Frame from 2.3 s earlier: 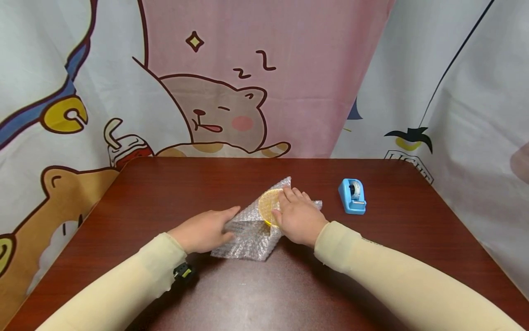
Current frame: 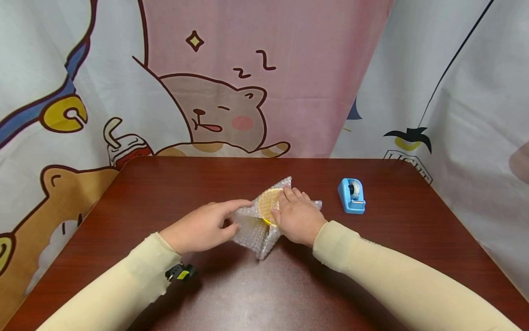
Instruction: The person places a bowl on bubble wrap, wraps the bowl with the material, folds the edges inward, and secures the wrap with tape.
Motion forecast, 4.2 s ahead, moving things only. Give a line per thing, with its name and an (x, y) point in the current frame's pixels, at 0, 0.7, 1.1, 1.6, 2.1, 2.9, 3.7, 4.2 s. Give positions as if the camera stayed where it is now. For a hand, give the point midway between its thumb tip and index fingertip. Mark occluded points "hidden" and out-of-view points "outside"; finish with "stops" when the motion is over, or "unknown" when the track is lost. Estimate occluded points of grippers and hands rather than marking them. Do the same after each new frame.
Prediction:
clear bubble wrap sheet: (265, 221) (270, 218) (271, 216) (273, 215) stops
left hand: (252, 215) (259, 216) (263, 213) (267, 210) (272, 208) (277, 208) (281, 210) (280, 213)

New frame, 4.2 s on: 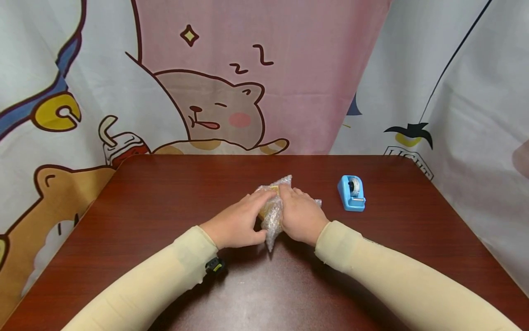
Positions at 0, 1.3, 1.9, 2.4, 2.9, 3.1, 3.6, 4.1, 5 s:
left hand: (278, 212) (282, 208) (285, 203) (282, 199) (286, 204) stops
right hand: (287, 199) (286, 194) (292, 192) (292, 194) (292, 194) (292, 194) (293, 195) (300, 192) (332, 182)

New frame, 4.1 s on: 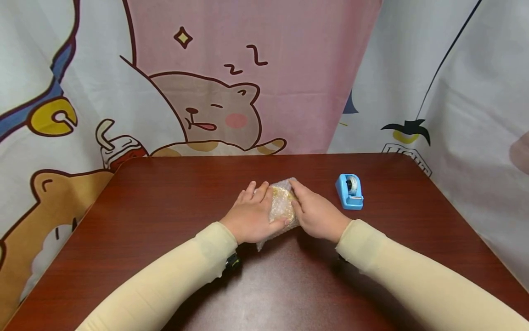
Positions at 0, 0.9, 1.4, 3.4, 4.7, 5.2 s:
right hand: (297, 191) (329, 181) (340, 180) (362, 197) stops

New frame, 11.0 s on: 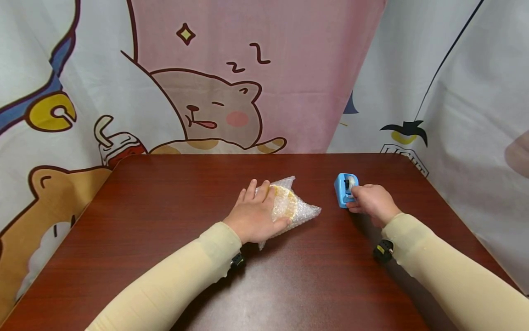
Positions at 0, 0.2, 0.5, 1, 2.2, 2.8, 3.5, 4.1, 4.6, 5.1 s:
strip of clear tape: (352, 188) (352, 188) (353, 189) (351, 191) (352, 196) (352, 201) (353, 204) (353, 206) (351, 211) (352, 210)
right hand: (360, 192) (360, 194) (360, 196) (358, 198) (359, 206) (360, 212) (359, 214) (362, 215) (363, 212) (360, 210)

